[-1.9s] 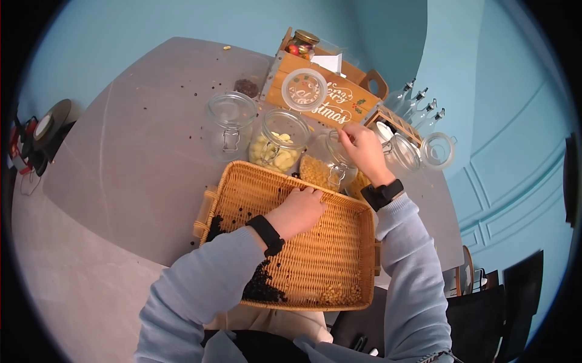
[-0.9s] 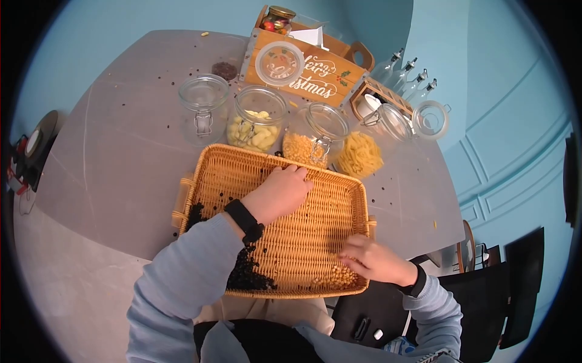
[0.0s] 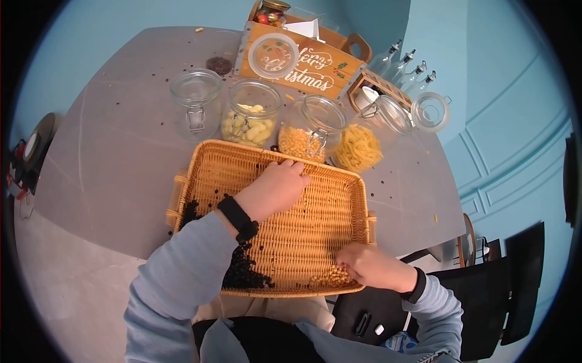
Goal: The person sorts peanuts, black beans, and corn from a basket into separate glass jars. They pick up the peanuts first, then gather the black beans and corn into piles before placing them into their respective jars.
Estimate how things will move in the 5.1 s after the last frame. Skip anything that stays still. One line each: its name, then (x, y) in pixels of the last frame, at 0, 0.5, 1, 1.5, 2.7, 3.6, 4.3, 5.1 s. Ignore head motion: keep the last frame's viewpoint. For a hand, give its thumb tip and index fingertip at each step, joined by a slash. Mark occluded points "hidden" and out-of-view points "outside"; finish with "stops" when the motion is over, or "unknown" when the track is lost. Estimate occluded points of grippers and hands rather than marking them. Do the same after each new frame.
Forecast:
yellow corn kernels: (335, 275) (337, 275) (328, 281) (337, 275) (333, 279) (388, 201) (326, 103) (343, 275)
right hand: (350, 270)/(346, 264) (346, 267)/(341, 262) (330, 292)/(324, 285) (342, 271)/(340, 264) (329, 279)/(342, 283) (371, 187)/(385, 213) (316, 90)/(323, 102) (342, 271)/(341, 268)

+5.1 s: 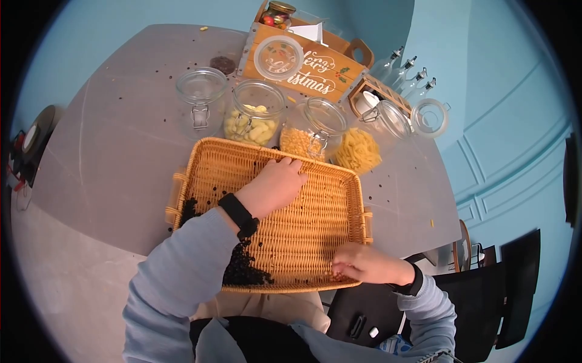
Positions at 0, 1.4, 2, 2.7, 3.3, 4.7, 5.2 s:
yellow corn kernels: (340, 275) (318, 278) (338, 275) (333, 278) stops
right hand: (339, 270)/(338, 267) (323, 283)/(318, 279) (333, 279)/(342, 269) (328, 276)/(334, 278) (325, 271)/(334, 280) (325, 228)/(328, 228) (331, 278)/(332, 277)

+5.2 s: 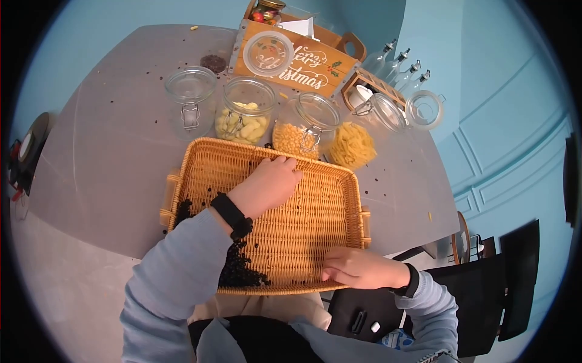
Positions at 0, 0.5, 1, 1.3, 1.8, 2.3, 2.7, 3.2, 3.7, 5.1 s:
yellow corn kernels: (329, 277) (342, 275) (337, 273) (334, 275) (334, 276) (341, 247) (324, 98) hidden hidden hidden
right hand: (329, 276)/(330, 275) (341, 265)/(344, 265) (329, 286)/(339, 274) (327, 284)/(336, 277) (328, 277)/(335, 279) (329, 248)/(334, 249) (310, 91)/(319, 103) (320, 245)/(319, 242) (335, 262)/(328, 260) (345, 273)/(342, 272)

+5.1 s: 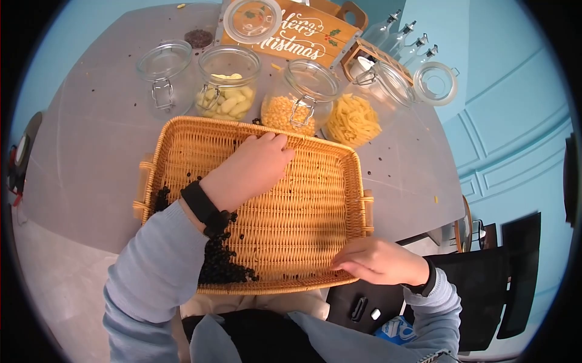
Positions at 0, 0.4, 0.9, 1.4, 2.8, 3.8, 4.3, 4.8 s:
right hand: (343, 271)/(340, 267) (327, 286)/(317, 270) (344, 270)/(347, 264) (332, 287)/(339, 273) (332, 273)/(339, 274) (333, 242)/(355, 250) (311, 50)/(322, 63) (342, 234)/(339, 229)

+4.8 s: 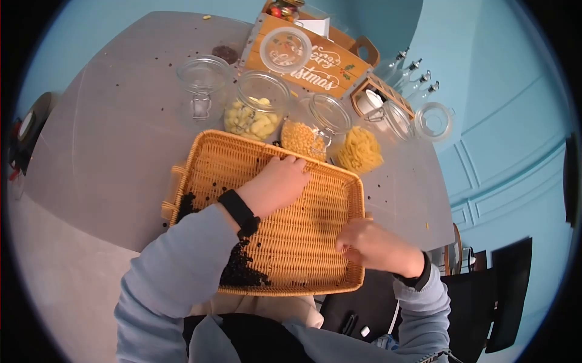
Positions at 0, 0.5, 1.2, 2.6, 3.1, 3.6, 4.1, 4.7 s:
left hand: (295, 195)/(301, 180) (295, 193)/(302, 181) (295, 194)/(301, 180) (286, 182)/(287, 177) (259, 178)/(259, 180) (262, 178)/(256, 177) stops
right hand: (348, 246)/(345, 242) (343, 280)/(344, 275) (342, 279)/(345, 276) (298, 159)/(308, 171) (267, 177)/(272, 180) stops

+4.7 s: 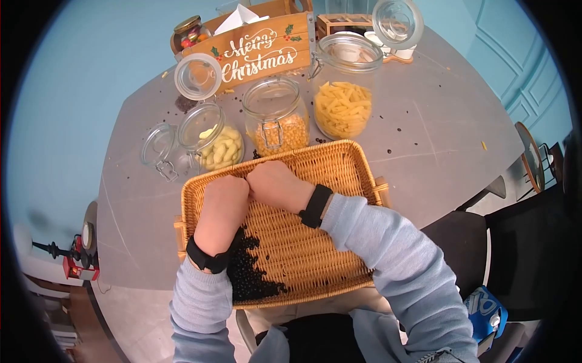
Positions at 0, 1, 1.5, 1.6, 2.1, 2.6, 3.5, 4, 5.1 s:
pile of black beans: (246, 273) (246, 273) (246, 273) (246, 273) (246, 273) (234, 259) (237, 269) (237, 269) (243, 272)
left hand: (249, 196)/(239, 196) (250, 194)/(239, 193) (250, 194)/(240, 193) (250, 195)/(240, 193) (274, 249)/(275, 240) (284, 300)/(290, 293) (246, 217)/(258, 194) (221, 222)/(229, 208) (248, 285)/(250, 271)
right hand: (250, 193)/(258, 190) (250, 190)/(259, 187) (248, 191)/(260, 187) (247, 191)/(260, 187) (249, 191)/(260, 187) (250, 189)/(259, 189) (259, 186)/(260, 186) stops

